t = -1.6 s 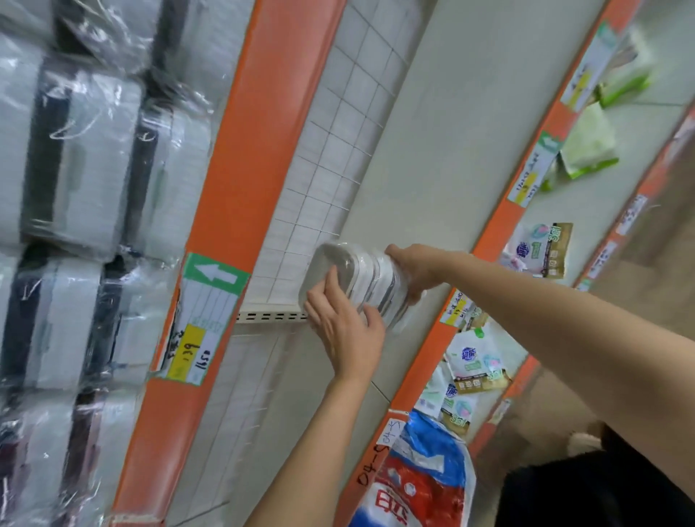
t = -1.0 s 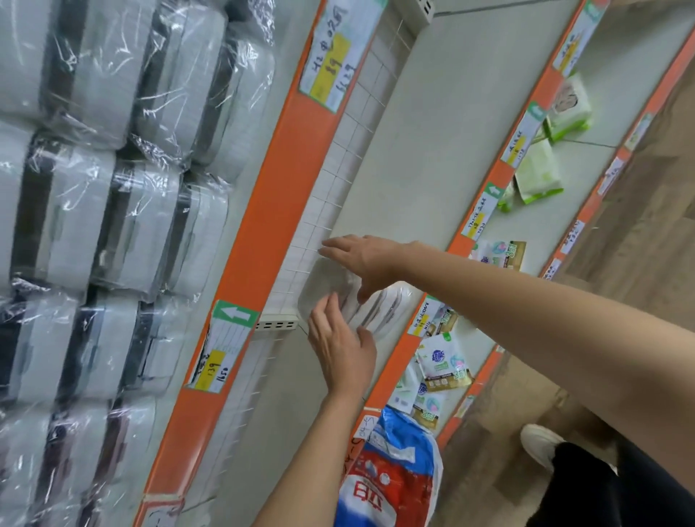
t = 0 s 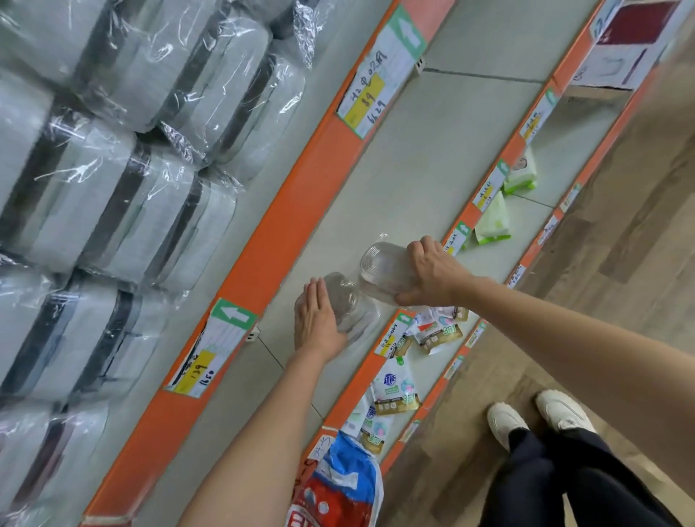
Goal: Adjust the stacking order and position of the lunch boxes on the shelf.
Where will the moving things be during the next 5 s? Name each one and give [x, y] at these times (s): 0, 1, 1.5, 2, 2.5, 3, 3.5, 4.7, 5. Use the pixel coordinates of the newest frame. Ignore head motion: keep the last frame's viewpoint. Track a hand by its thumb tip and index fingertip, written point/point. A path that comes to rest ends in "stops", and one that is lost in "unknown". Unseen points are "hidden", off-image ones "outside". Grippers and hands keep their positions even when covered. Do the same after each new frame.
clear plastic-wrapped lunch box: [390, 272] [586, 164] outside outside outside outside stops
clear plastic-wrapped lunch box: [335, 301] [421, 293] outside outside outside outside outside outside outside
left hand: [347, 326]/[316, 276] [488, 322]/[367, 259] unknown
right hand: [391, 297]/[409, 255] [631, 223]/[609, 116] unknown

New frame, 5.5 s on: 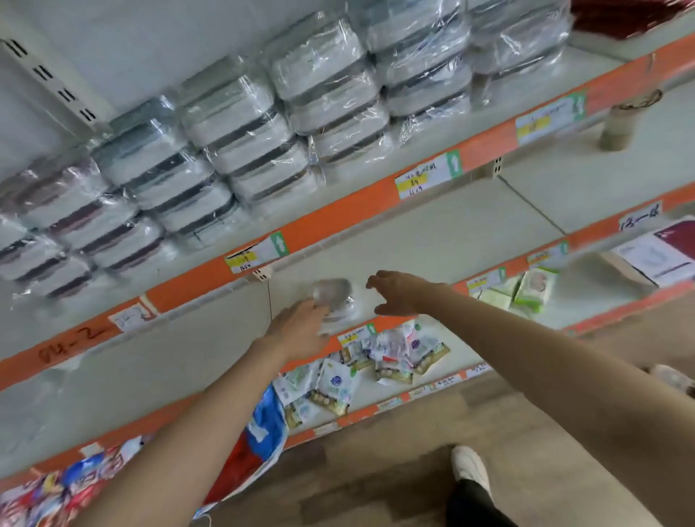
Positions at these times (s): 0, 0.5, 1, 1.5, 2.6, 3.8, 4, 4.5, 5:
clear plastic-wrapped lunch box: [332, 294] [329, 297] [335, 302] [384, 328] [507, 159] outside outside outside outside
clear plastic-wrapped lunch box: [338, 313] [338, 313] [338, 313] [340, 313] [382, 196] outside outside outside outside
left hand: [330, 332]/[330, 306] [304, 339]/[304, 318] [294, 335]/[297, 315] [334, 333]/[336, 290] [408, 219]/[359, 161] outside outside outside [456, 4]/outside
right hand: [374, 306]/[368, 281] [330, 315]/[340, 279] [332, 315]/[350, 292] [370, 340]/[401, 319] [512, 201]/[535, 136] outside outside outside outside

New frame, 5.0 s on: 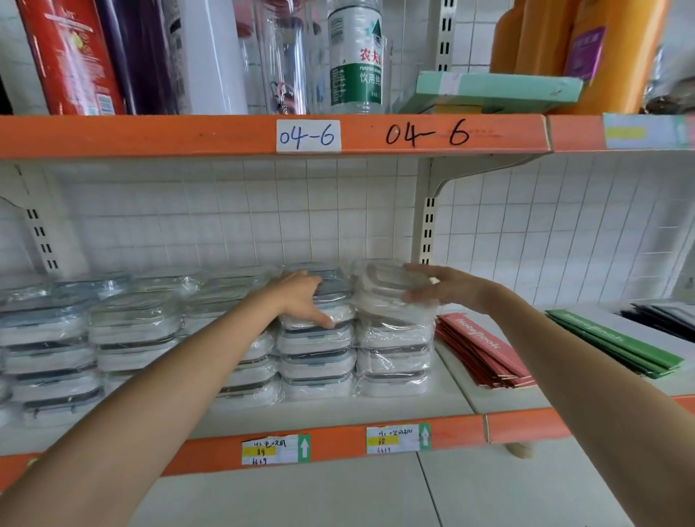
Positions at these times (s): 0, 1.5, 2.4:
left hand: [338, 324]/[322, 274] [340, 358]/[341, 338] [321, 319]/[309, 289]
right hand: [401, 297]/[399, 267] [398, 342]/[433, 286] [397, 309]/[404, 262]

